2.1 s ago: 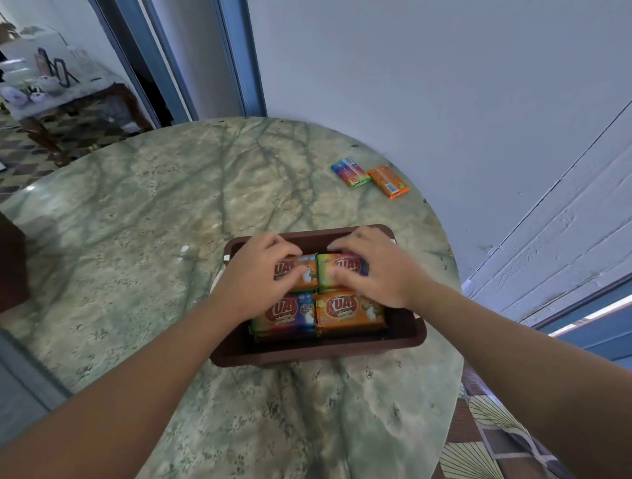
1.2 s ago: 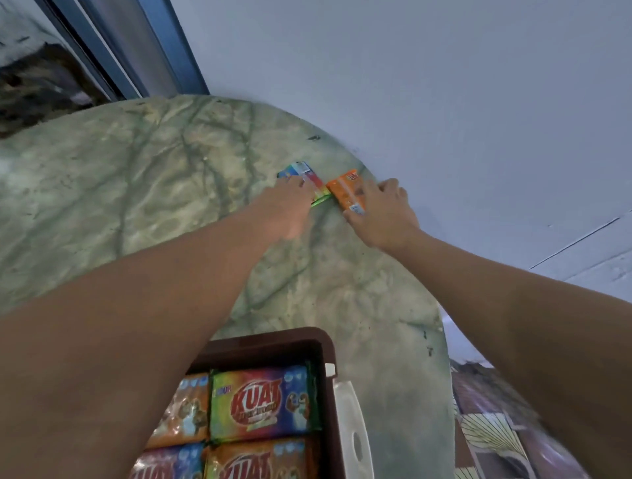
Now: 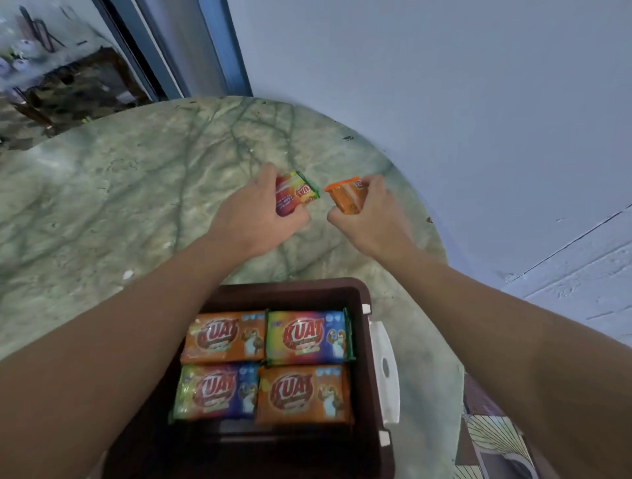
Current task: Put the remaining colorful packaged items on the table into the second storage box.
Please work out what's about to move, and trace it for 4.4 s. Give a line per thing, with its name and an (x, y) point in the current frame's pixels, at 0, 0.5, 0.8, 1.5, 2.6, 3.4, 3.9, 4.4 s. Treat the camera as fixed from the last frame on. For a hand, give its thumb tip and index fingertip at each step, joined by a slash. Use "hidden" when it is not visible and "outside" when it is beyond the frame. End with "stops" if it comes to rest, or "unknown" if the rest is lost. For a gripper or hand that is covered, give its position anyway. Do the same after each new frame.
rainbow-colored snack packet: (290, 195) (235, 320) (240, 360) (248, 363) (250, 354) (251, 346) (259, 341) (277, 339)
orange snack packet: (349, 196) (293, 317) (295, 362) (298, 379) (299, 371) (313, 351) (307, 360) (309, 358)
left hand: (306, 207)/(282, 184) (237, 373)/(217, 310) (232, 423)/(227, 346) (229, 440)/(230, 386) (227, 439)/(237, 370) (232, 433)/(234, 369) (238, 421)/(240, 365) (245, 412)/(242, 368)
right hand: (331, 210)/(359, 184) (273, 364)/(285, 290) (272, 419)/(274, 338) (266, 447)/(269, 353) (266, 452)/(278, 367) (281, 362)/(282, 342) (255, 447)/(273, 359) (265, 444)/(265, 357)

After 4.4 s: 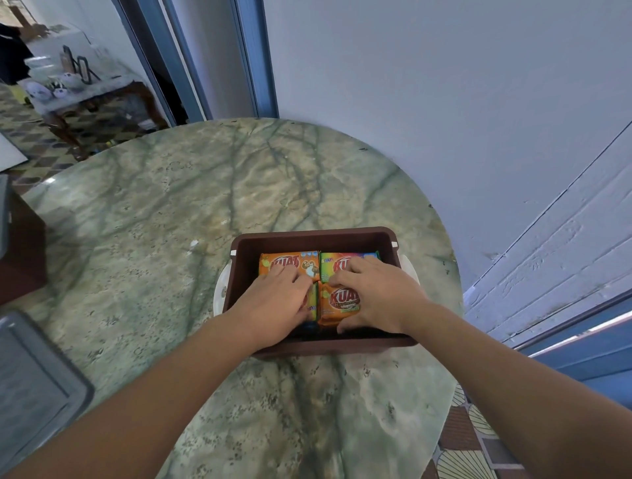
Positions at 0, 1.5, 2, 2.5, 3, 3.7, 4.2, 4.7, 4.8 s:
rainbow-colored snack packet: (310, 302) (294, 304) (298, 301) (218, 380) stops
orange snack packet: (345, 301) (343, 302) (344, 299) outside stops
brown storage box with snack packets: (315, 291) (315, 291) (315, 291) (321, 290) (321, 290) (278, 334) (216, 382) (170, 446) (155, 463)
left hand: (315, 308)/(310, 282) (282, 311)/(300, 275) (300, 311)/(305, 279) (260, 258)/(239, 260) (246, 264)/(244, 265) (196, 293)/(199, 290) (137, 335)/(144, 331) (102, 372)/(110, 360) (90, 381)/(100, 365)
right hand: (331, 326)/(326, 275) (332, 328)/(331, 276) (331, 326)/(330, 276) (375, 259)/(389, 256) (382, 255)/(382, 254) (346, 305)/(348, 300) (296, 350)/(300, 340) (270, 417)/(275, 404) (257, 437)/(265, 422)

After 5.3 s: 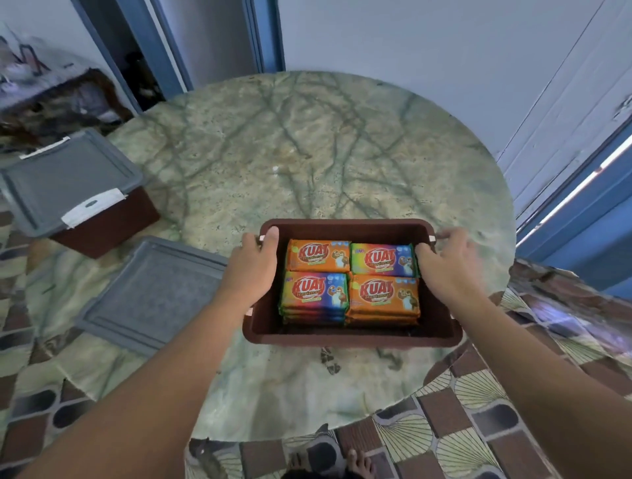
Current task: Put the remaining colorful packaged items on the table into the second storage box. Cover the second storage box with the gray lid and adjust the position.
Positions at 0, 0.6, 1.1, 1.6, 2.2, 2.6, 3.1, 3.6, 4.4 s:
brown storage box with snack packets: (351, 283) (339, 289) (339, 289) (339, 289) (339, 289) (339, 289) (339, 289) (348, 301) (236, 292)
gray plastic lid: (163, 296) (163, 296) (184, 308) (177, 278) (307, 269) (346, 280) (345, 282) (346, 283) (245, 280)
left hand: (273, 228)/(262, 241) (144, 268)/(135, 278) (140, 275)/(116, 275) (120, 252)/(109, 269) (238, 234)/(200, 254) (284, 243)/(245, 261) (287, 248)/(249, 265) (298, 245)/(271, 260) (191, 244)/(190, 255)
right hand: (420, 247)/(435, 239) (184, 260)/(199, 242) (214, 300)/(263, 298) (194, 244)/(232, 221) (348, 224)/(403, 202) (392, 235)/(437, 222) (396, 243)/(425, 220) (395, 250)/(424, 252) (292, 245)/(320, 252)

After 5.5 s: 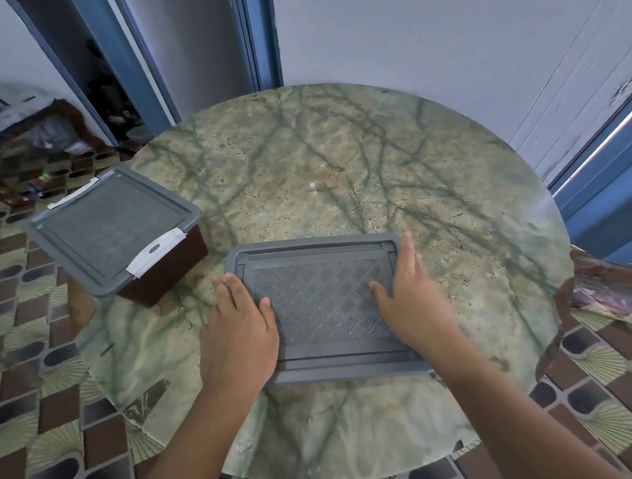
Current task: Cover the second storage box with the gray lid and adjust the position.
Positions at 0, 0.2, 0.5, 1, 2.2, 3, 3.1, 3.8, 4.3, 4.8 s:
brown storage box with snack packets: (324, 318) (324, 318) (324, 322) (335, 320) (367, 247) (381, 184) (381, 183) (396, 182) stops
gray plastic lid: (324, 304) (325, 305) (324, 306) (335, 305) (369, 230) (383, 163) (383, 162) (395, 157) stops
closed brown storage box with gray lid: (117, 234) (117, 234) (117, 234) (117, 234) (117, 234) (117, 234) (117, 234) (117, 234) (132, 239) (171, 231)
left hand: (264, 300)/(226, 279) (262, 300)/(227, 278) (264, 295)/(230, 280) (316, 239)/(288, 259) (318, 208)/(313, 230) (342, 144)/(337, 164) (344, 142)/(336, 161) (174, 203)/(169, 212) (78, 251)/(83, 267) (105, 236)/(108, 249)
right hand: (371, 281)/(406, 237) (404, 262)/(408, 260) (400, 262)/(401, 283) (398, 239)/(411, 256) (418, 224)/(412, 240) (423, 150)/(419, 167) (423, 151)/(425, 168) (265, 185)/(264, 188) (171, 194)/(186, 210) (208, 202)/(219, 220)

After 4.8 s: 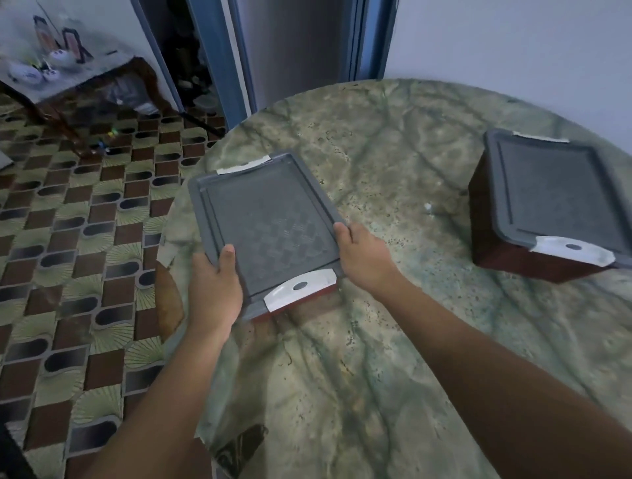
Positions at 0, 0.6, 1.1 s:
closed brown storage box with gray lid: (269, 233) (390, 235) (402, 185)
left hand: (223, 243)/(219, 254) (351, 222)/(339, 240) (368, 169)/(359, 183)
right hand: (339, 219)/(340, 239) (470, 263)/(461, 285) (473, 200)/(464, 219)

